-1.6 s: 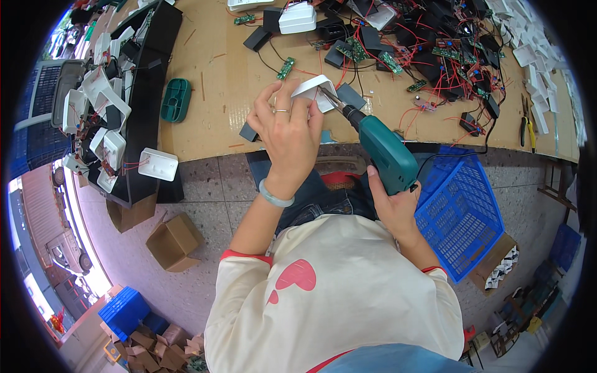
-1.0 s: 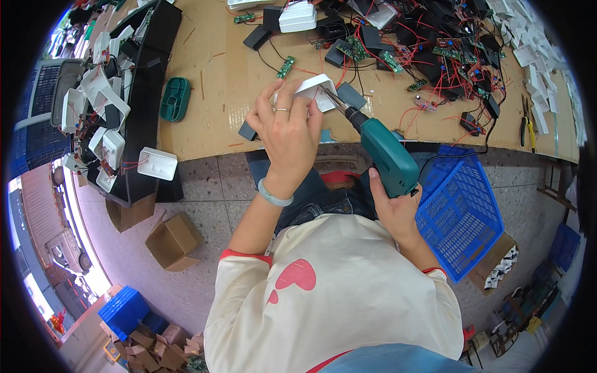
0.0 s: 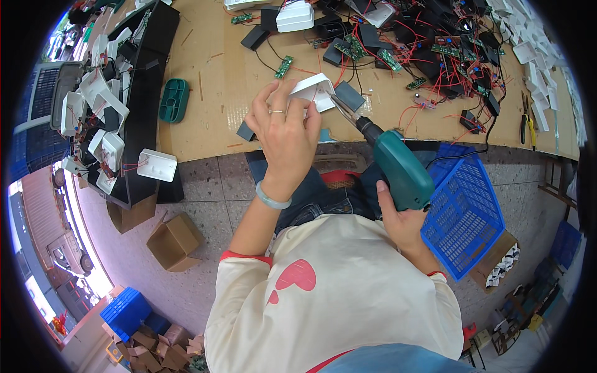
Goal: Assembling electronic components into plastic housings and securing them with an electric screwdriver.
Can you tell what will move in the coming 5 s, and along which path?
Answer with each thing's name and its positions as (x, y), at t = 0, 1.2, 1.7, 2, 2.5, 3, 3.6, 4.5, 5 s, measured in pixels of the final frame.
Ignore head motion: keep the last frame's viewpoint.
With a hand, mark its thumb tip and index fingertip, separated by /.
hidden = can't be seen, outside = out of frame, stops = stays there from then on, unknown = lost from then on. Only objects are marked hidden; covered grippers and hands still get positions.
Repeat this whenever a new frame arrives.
green soldering gun: (399, 166) (387, 153) (385, 153) (384, 153) (385, 155) (391, 158) (410, 168) (424, 175) (419, 174)
right hand: (379, 184)/(386, 171) (369, 171)/(381, 159) (369, 171)/(379, 158) (368, 173)/(377, 158) (369, 173)/(379, 158) (373, 175)/(382, 161) (384, 185)/(392, 168) (394, 189)/(403, 175) (390, 190)/(398, 179)

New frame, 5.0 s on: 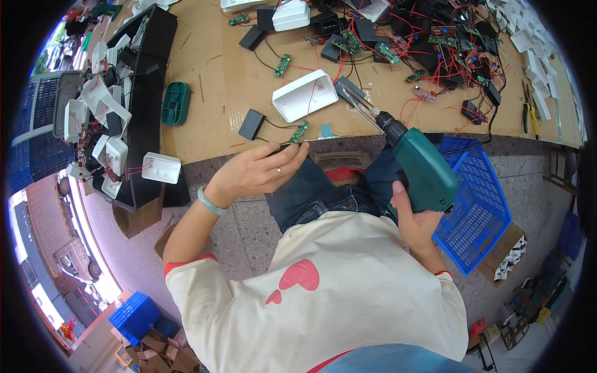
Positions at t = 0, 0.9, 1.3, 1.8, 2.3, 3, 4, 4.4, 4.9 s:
green soldering gun: (423, 167) (421, 169) (408, 162) (393, 152) (393, 150) (390, 151) (408, 160) (425, 165) (422, 165)
left hand: (281, 164)/(298, 148) (308, 142)/(319, 128) (310, 111)/(311, 101) (311, 104)/(311, 97) stops
right hand: (394, 184)/(402, 172) (393, 185)/(400, 172) (385, 181)/(391, 166) (375, 170)/(384, 157) (375, 169)/(384, 156) (374, 169)/(383, 157) (385, 180)/(392, 165) (398, 182)/(406, 167) (394, 183)/(403, 167)

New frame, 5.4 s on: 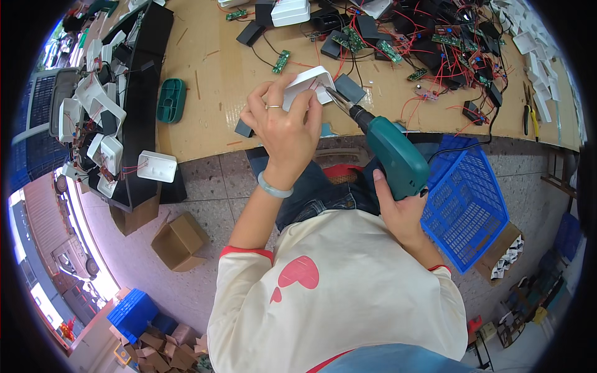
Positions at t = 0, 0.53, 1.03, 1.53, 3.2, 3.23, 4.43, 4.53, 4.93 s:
green soldering gun: (395, 154) (391, 150) (390, 151) (399, 156) (392, 149) (392, 150) (411, 162) (419, 165) (441, 167)
right hand: (376, 173)/(386, 160) (374, 169)/(383, 157) (374, 171)/(383, 155) (380, 177)/(387, 162) (374, 170)/(382, 157) (374, 169)/(383, 157) (387, 183)/(394, 167) (391, 184)/(399, 167) (408, 184)/(418, 167)

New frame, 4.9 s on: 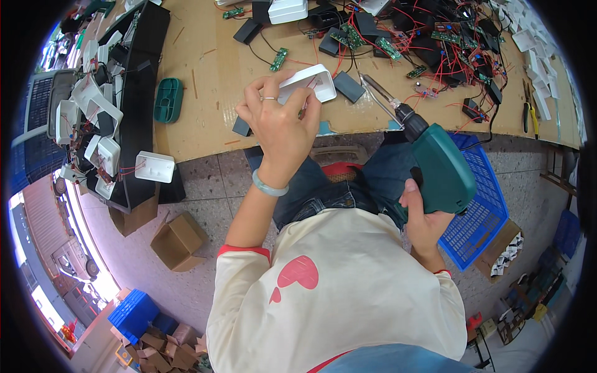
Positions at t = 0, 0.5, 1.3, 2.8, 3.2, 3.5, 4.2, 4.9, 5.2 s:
green soldering gun: (441, 165) (446, 165) (447, 164) (451, 143) (441, 139) (450, 136) (476, 141) (477, 136) (470, 125)
white plastic housing: (308, 84) (308, 84) (307, 83) (59, 86) (80, 54) stops
white plastic housing: (231, 2) (231, 2) (231, 2) (231, 2) (231, 2) (231, 2) (226, 10) (310, 86) (310, 86)
left hand: (311, 98)/(309, 95) (311, 98)/(310, 94) (310, 97)/(308, 92) (63, 87)/(56, 95) (84, 53)/(77, 59) (81, 64)/(79, 59) outside (214, 23)/(216, 40) (235, 24)/(221, 32)
right hand: (408, 182)/(418, 166) (412, 180)/(424, 163) (413, 178)/(424, 162) (424, 159)/(432, 142) (416, 156)/(422, 142) (419, 150)/(429, 135) (446, 150)/(451, 141) (445, 143)/(444, 144) (444, 133)/(437, 149)

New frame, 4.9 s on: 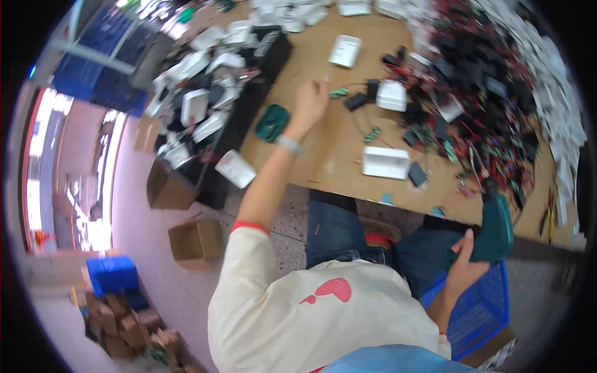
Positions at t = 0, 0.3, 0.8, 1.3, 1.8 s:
green soldering gun: (493, 228) (490, 219) (493, 222) (461, 246) (432, 247)
green circuit board wired to black box: (372, 90) (374, 91) (335, 90) (333, 158) (339, 158)
left hand: (330, 80)/(324, 93) (340, 86)/(327, 87) (305, 57)/(309, 59) (379, 165)/(376, 161) (385, 172)/(385, 166)
right hand: (469, 231)/(468, 232) (470, 223)/(462, 234) (470, 226)/(465, 234) (435, 250)/(445, 240) (411, 254)/(420, 246)

